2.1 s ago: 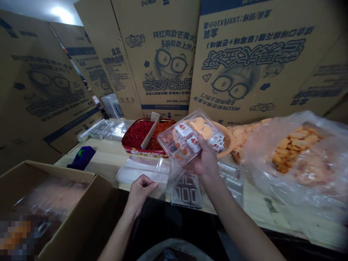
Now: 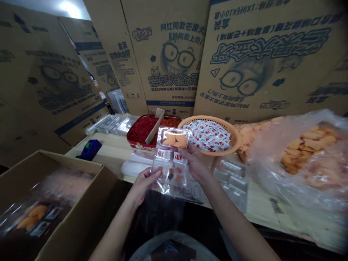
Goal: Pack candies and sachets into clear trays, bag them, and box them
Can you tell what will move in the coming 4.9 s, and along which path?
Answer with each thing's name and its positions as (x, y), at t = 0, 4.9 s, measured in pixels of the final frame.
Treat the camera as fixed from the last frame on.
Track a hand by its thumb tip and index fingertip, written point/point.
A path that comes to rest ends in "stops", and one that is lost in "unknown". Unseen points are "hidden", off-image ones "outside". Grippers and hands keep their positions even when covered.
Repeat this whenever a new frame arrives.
left hand: (160, 173)/(161, 172) (115, 125)/(116, 127)

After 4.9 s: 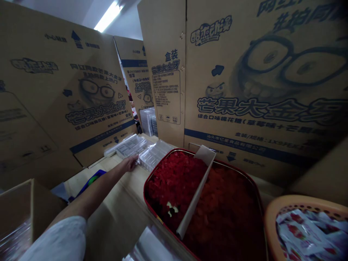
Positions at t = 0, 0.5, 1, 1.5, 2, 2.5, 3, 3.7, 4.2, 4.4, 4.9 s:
stack of clear tray lids: (152, 156) (132, 148) (126, 148) hidden hidden hidden hidden hidden hidden hidden hidden
left hand: (135, 152)/(136, 153) (124, 144)/(124, 145) (108, 165)/(107, 150) unknown

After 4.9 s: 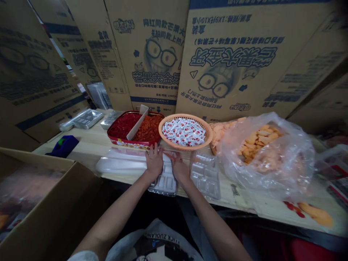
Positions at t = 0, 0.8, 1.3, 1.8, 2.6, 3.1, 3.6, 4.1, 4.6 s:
clear compartment tray: (206, 175) (201, 186) (202, 186) (202, 185) (204, 182) (203, 178) (207, 178) (210, 182) (210, 182)
left hand: (160, 155)/(161, 149) (192, 200)/(193, 183) (200, 214)/(200, 196) (200, 212)/(200, 196) (198, 209)/(201, 194) (197, 173)/(189, 165) (202, 175)/(193, 167) (235, 186)/(232, 181) (237, 178)/(234, 173)
right hand: (171, 158)/(177, 153) (197, 163)/(195, 159) (197, 162)/(195, 161) (195, 162)/(193, 160) (202, 158)/(198, 156) (225, 152)/(223, 145) (300, 170)/(308, 160) (265, 163)/(255, 163) (288, 178)/(287, 178)

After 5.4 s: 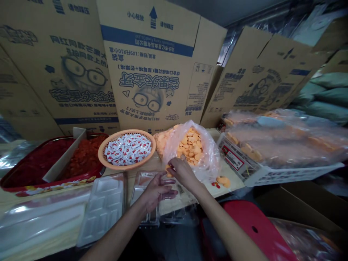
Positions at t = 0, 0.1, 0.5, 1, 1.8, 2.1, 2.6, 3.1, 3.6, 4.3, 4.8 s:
clear compartment tray: (163, 194) (162, 194) (149, 191) (128, 189) (67, 206) (56, 208) (54, 206) (46, 212) (45, 214) (43, 214) (36, 219)
mango-shaped orange candy: (169, 173) (168, 172) (155, 171) (124, 173) (66, 187) (57, 188) (55, 185) (49, 188) (45, 192) (36, 195) (36, 193)
mango-shaped orange candy: hidden hidden hidden (144, 163) (80, 181) (72, 181) (65, 179) (59, 182) (59, 185) (51, 186) (51, 186)
white strawberry sachet: hidden hidden hidden hidden hidden hidden (70, 180) (48, 207) (41, 212) (36, 214) (38, 215)
white strawberry sachet: hidden hidden hidden hidden hidden hidden hidden hidden (71, 190) (68, 193) (64, 197)
left hand: (172, 187)/(167, 173) (171, 187)/(166, 174) (157, 188)/(152, 175) (123, 193)/(122, 177) (61, 209)/(66, 192) (52, 210)/(57, 194) (51, 212)/(57, 193) (45, 220)/(53, 197) (39, 226)/(45, 201) (35, 226)/(39, 202) (37, 229)/(44, 201)
right hand: (168, 168)/(167, 167) (167, 167)/(167, 166) (193, 150)/(193, 148) (145, 163)/(142, 158) (120, 155)/(119, 152) (116, 157)/(114, 156) (67, 174)/(69, 179) (55, 190)/(61, 195) (73, 195)/(78, 193) (68, 189)/(79, 193) (43, 210)/(39, 208)

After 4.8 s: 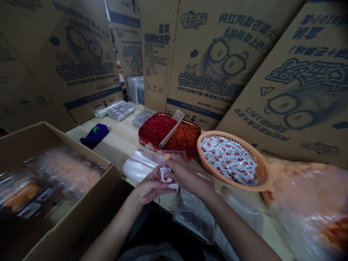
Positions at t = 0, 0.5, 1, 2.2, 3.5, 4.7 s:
clear compartment tray: (171, 181) (170, 178) (162, 179) (158, 172) (152, 168) (151, 165)
mango-shaped orange candy: (167, 157) (166, 158) (156, 160) (149, 155) (143, 153) (141, 151)
mango-shaped orange candy: (174, 157) (175, 157) (164, 159) (158, 154) (152, 150) (149, 149)
white strawberry sachet: (166, 175) (165, 172) (154, 175) (149, 169) (143, 166) (144, 162)
white strawberry sachet: (177, 171) (173, 172) (170, 173) (164, 166) (159, 162) hidden
small orange gummies: hidden hidden hidden (172, 178) (164, 179) hidden
left hand: (168, 187)/(168, 165) (166, 184)/(165, 161) (153, 185)/(151, 162) (148, 178)/(146, 157) (142, 174)/(140, 156) (146, 170)/(141, 153)
right hand: (168, 173)/(167, 169) (170, 170)/(172, 173) (175, 150)/(175, 144) (173, 183)/(170, 180) (187, 136)/(184, 134) (150, 172)/(150, 168)

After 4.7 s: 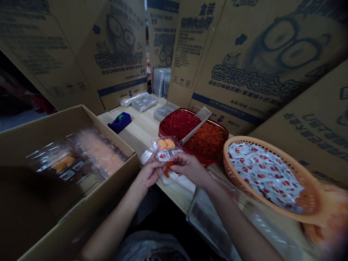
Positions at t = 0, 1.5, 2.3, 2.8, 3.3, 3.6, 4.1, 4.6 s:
clear compartment tray: (170, 161) (165, 160) (167, 163) (168, 170) (170, 174) (171, 176) (182, 192) (184, 200)
mango-shaped orange candy: (162, 144) (156, 145) (160, 147) (160, 154) (162, 156) (163, 157) (176, 168) (182, 173)
mango-shaped orange candy: (170, 144) (164, 144) (168, 146) (168, 153) (171, 156) (172, 157) hidden hidden
white strawberry sachet: (163, 156) (157, 157) (160, 159) (159, 167) (162, 170) (162, 172) (172, 185) (176, 192)
white strawberry sachet: hidden (172, 155) (175, 157) (176, 165) (178, 169) (179, 172) hidden hidden
small orange gummies: hidden (177, 169) (179, 178) (180, 184) (183, 188) (182, 191) (194, 215) (198, 227)
small orange gummies: (168, 169) (160, 173) (162, 175) (160, 185) (162, 188) (161, 190) (169, 207) (171, 215)
dark red round gummy: hidden hidden hidden (172, 190) (174, 193) (173, 196) hidden hidden
clear tray lid: hidden hidden hidden (210, 209) (210, 209) (210, 208) (185, 197) (185, 200)
left hand: (165, 164)/(160, 146) (158, 164)/(152, 149) (161, 168)/(158, 149) (160, 177)/(157, 155) (162, 180)/(158, 157) (162, 182)/(159, 159) (167, 181)/(172, 169) (175, 198)/(177, 172)
right hand: (170, 167)/(171, 164) (175, 135)/(176, 135) (171, 173)/(168, 175) (213, 175)/(211, 171) (216, 178)/(212, 171) (217, 175)/(213, 174) (180, 155)/(179, 159) (185, 157)/(188, 154)

